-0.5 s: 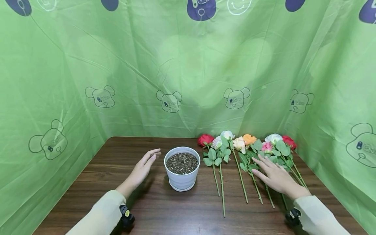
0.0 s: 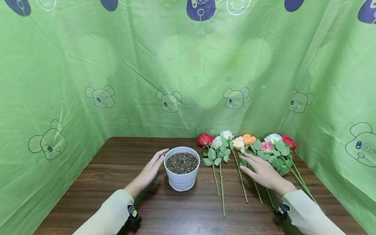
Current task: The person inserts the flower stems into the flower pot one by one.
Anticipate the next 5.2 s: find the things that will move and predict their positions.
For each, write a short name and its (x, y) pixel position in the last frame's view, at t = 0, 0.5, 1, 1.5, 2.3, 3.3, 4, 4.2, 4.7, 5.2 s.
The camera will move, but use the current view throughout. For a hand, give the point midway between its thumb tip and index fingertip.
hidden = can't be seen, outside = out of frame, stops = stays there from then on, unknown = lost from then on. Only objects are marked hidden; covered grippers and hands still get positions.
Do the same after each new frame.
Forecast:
red rose with stem: (210, 157) (210, 157) (210, 157) (210, 157) (207, 146) (199, 112) (183, 112) (178, 117) (174, 122) (169, 126)
right hand: (241, 163) (222, 166) (213, 169) (211, 173) (210, 161) (199, 133) (180, 134) (176, 137) (171, 142) (170, 148)

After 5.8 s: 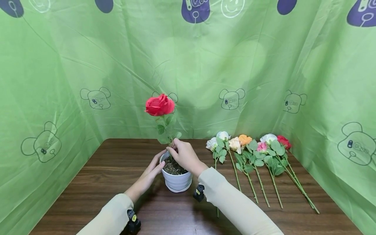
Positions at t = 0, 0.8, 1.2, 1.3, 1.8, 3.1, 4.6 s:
right hand: (168, 149) (169, 151) (168, 151) (168, 151) (167, 151) (193, 154) (215, 180)

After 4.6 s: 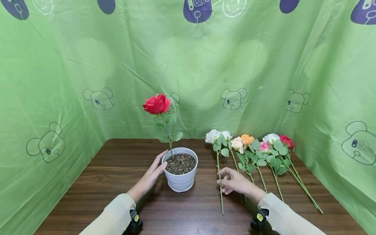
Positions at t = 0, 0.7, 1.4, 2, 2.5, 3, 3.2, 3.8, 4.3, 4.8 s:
pale pink rose with stem: (218, 166) (216, 135) (203, 105) (192, 103) (187, 110) (181, 116) (180, 117) (185, 116) stops
right hand: (217, 180) (215, 156) (200, 132) (184, 132) (180, 136) (178, 143) stops

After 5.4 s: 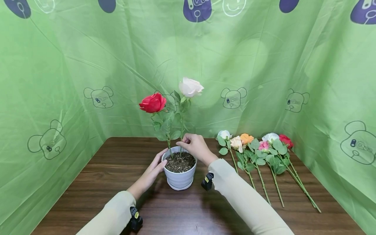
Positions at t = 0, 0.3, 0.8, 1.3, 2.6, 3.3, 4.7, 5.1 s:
white rose with stem: (233, 158) (233, 158) (233, 158) (233, 158) (233, 158) (233, 158) (230, 155) (228, 138)
right hand: (179, 145) (178, 145) (177, 145) (177, 144) (209, 156) (233, 170) (235, 168) (231, 160)

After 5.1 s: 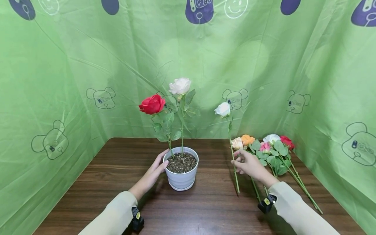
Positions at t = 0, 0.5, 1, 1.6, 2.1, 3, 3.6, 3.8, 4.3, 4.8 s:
white rose with stem: (230, 138) (225, 127) (221, 117) (212, 105) (194, 98) (168, 112) (171, 114) (170, 116) (171, 115) (168, 117)
right hand: (232, 160) (227, 153) (219, 146) (209, 137) (192, 133) (169, 141) (168, 145) (167, 146) (167, 145) (164, 149)

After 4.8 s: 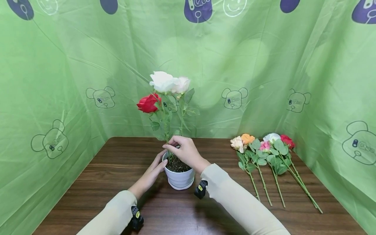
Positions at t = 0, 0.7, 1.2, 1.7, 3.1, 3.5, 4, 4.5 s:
white rose with stem: (166, 116) (159, 123) stops
right hand: (163, 148) (163, 154) (164, 154) (164, 154) (164, 153) (164, 153) (169, 154) (180, 152)

